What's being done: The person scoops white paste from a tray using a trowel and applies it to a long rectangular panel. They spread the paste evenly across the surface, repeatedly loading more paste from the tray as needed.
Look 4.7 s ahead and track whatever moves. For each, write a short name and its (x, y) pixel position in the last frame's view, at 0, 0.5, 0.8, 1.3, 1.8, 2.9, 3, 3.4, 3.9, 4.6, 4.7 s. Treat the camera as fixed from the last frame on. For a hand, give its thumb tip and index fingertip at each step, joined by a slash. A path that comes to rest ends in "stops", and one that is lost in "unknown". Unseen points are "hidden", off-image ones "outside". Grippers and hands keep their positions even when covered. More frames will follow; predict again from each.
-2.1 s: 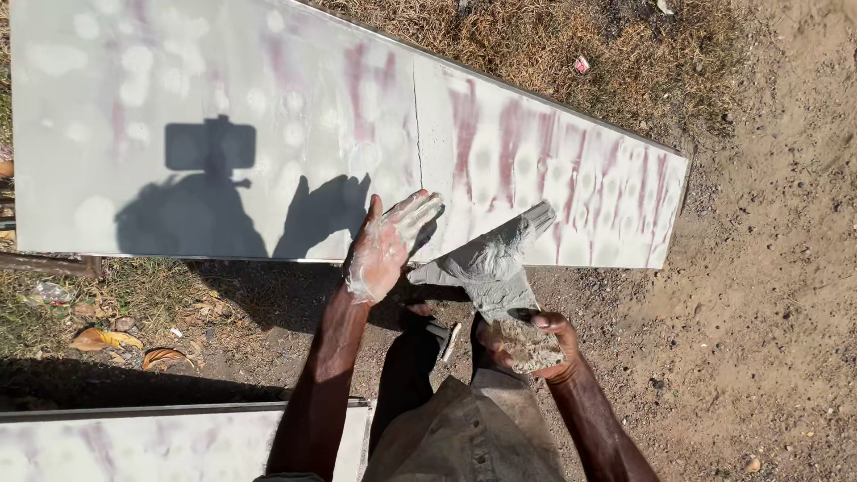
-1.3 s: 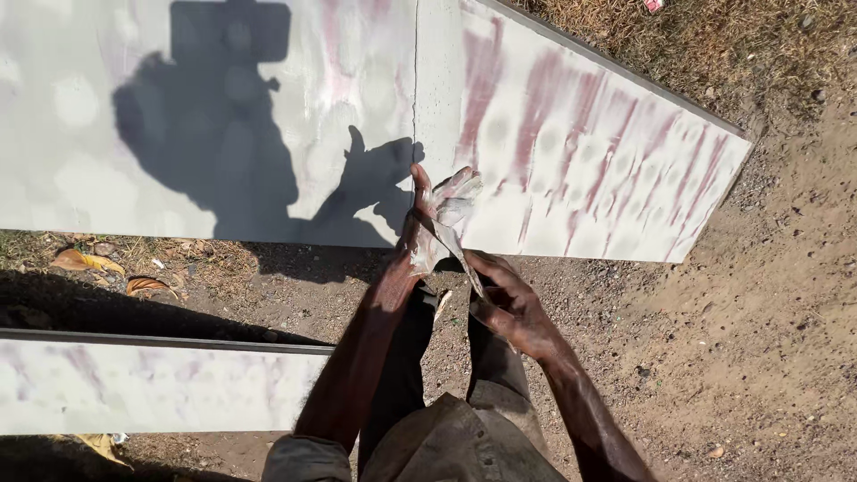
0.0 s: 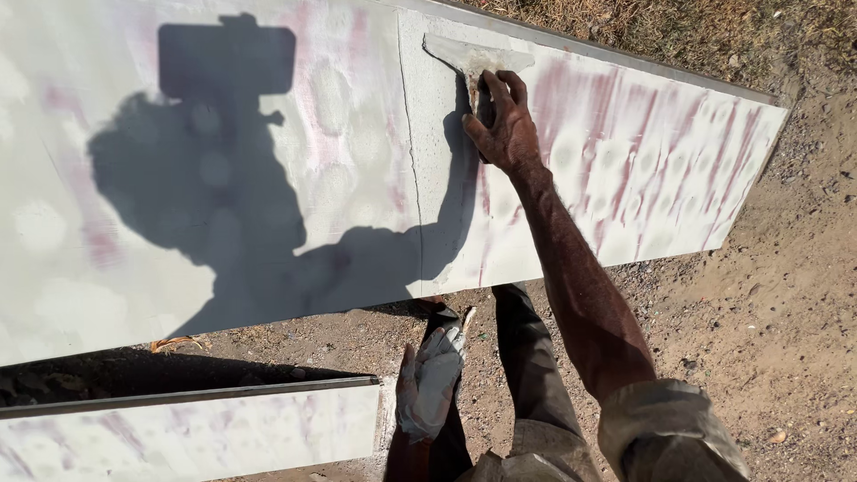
wide metal putty trowel: (477, 71) (479, 253) (456, 305) (487, 352) (561, 250) (527, 158) (522, 195) (478, 298) (454, 369) (446, 100) (438, 79)
left hand: (408, 351)/(442, 336) (384, 371)/(423, 352) (362, 383)/(401, 362) (417, 324)/(445, 299) (441, 296)/(468, 282) (442, 355)/(461, 342) (437, 358)/(457, 343) (394, 361)/(413, 346) (422, 337)/(444, 310) (370, 345)/(409, 320) (374, 357)/(411, 333)
right hand: (466, 130)/(491, 82) (461, 286)/(486, 251) (435, 336)/(460, 310) (495, 389)/(492, 341) (581, 288)/(549, 255) (515, 200)/(535, 157) (508, 235)/(532, 194) (455, 326)/(483, 299) (462, 420)/(465, 383) (437, 152)/(460, 105) (427, 130)/(449, 79)

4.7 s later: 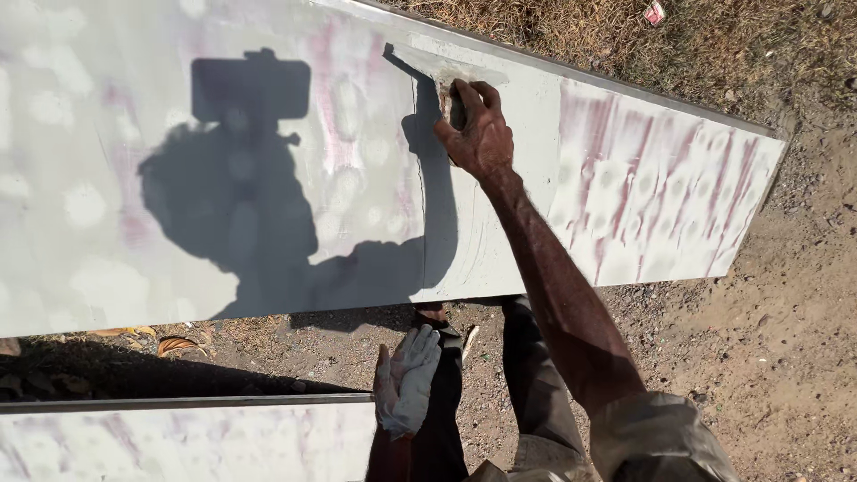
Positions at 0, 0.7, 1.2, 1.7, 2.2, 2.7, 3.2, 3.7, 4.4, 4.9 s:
wide metal putty trowel: (450, 82) (431, 61) (446, 233) (510, 374) (517, 373) (600, 365) (622, 184) (579, 100) (573, 200) (536, 303)
left hand: (379, 347)/(416, 329) (393, 362)/(427, 346) (376, 376)/(411, 361) (412, 329)/(447, 320) (421, 317)/(473, 276) (524, 270)/(572, 252) (496, 318)/(511, 301) unknown
right hand: (438, 128)/(460, 83) (424, 108)/(449, 63) (448, 272)/(462, 235) (534, 420)/(519, 372) (521, 422)/(529, 372) (636, 372)/(589, 357) (629, 217)/(609, 198) (577, 142)/(592, 102) (565, 237)/(582, 202) (519, 330)/(541, 303)

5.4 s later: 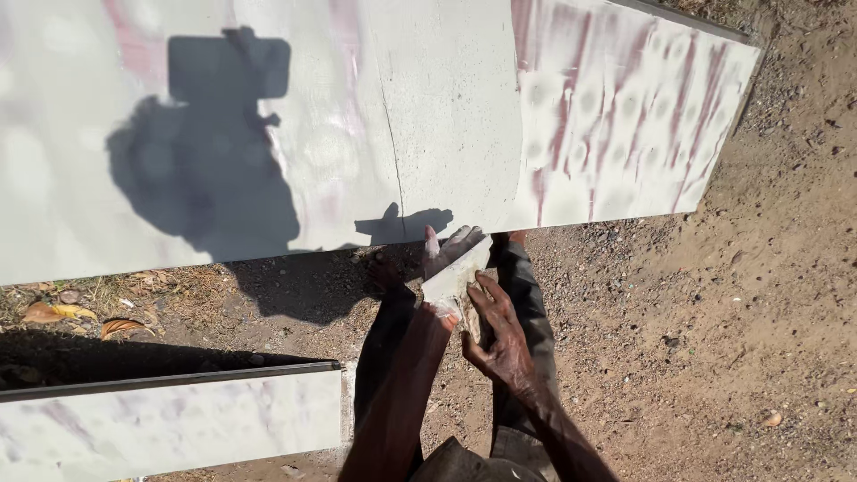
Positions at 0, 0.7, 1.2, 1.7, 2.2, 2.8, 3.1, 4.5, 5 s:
wide metal putty trowel: (459, 281) (410, 36) outside outside (432, 295) (501, 277) (577, 257) (591, 86) (535, 12)
left hand: (422, 229)/(466, 226) (342, 272)/(386, 251) (356, 316)/(396, 297) (348, 325)/(388, 308) (335, 328)/(374, 307) (427, 216)/(490, 187) (424, 191)/(507, 154) (445, 250)/(470, 239) (470, 303)/(488, 297)
right hand: (463, 331)/(475, 290) (408, 91)/(428, 39) (380, 32)/outside (390, 53)/(405, 4) (442, 319)/(446, 287) (529, 355)/(526, 303) (591, 313)/(582, 252) (598, 132)/(582, 102) (534, 62)/(549, 11)

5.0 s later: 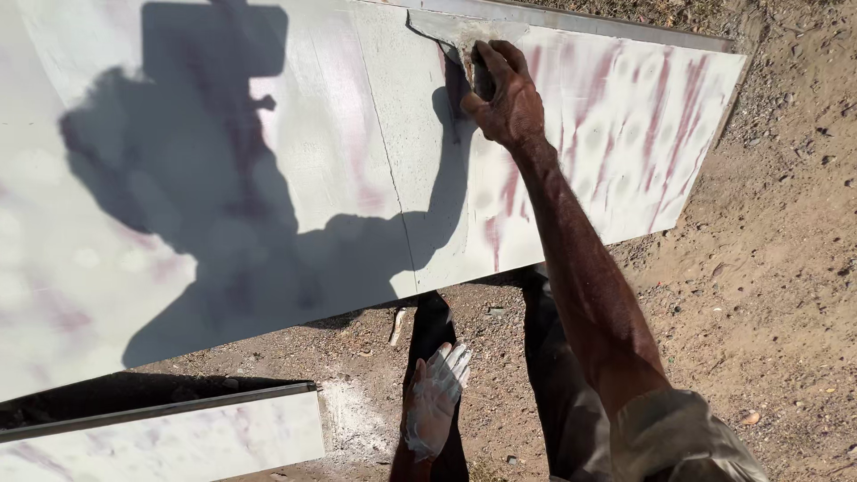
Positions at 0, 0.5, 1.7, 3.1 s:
wide metal putty trowel: (467, 46) (476, 120) (494, 337) (520, 56)
left hand: (414, 365)/(439, 349) (415, 367)/(430, 343) (439, 286)/(489, 262) (433, 358)/(452, 347)
right hand: (470, 103)/(484, 43) (479, 167)/(491, 114) (516, 379)/(507, 341) (518, 116)/(535, 59)

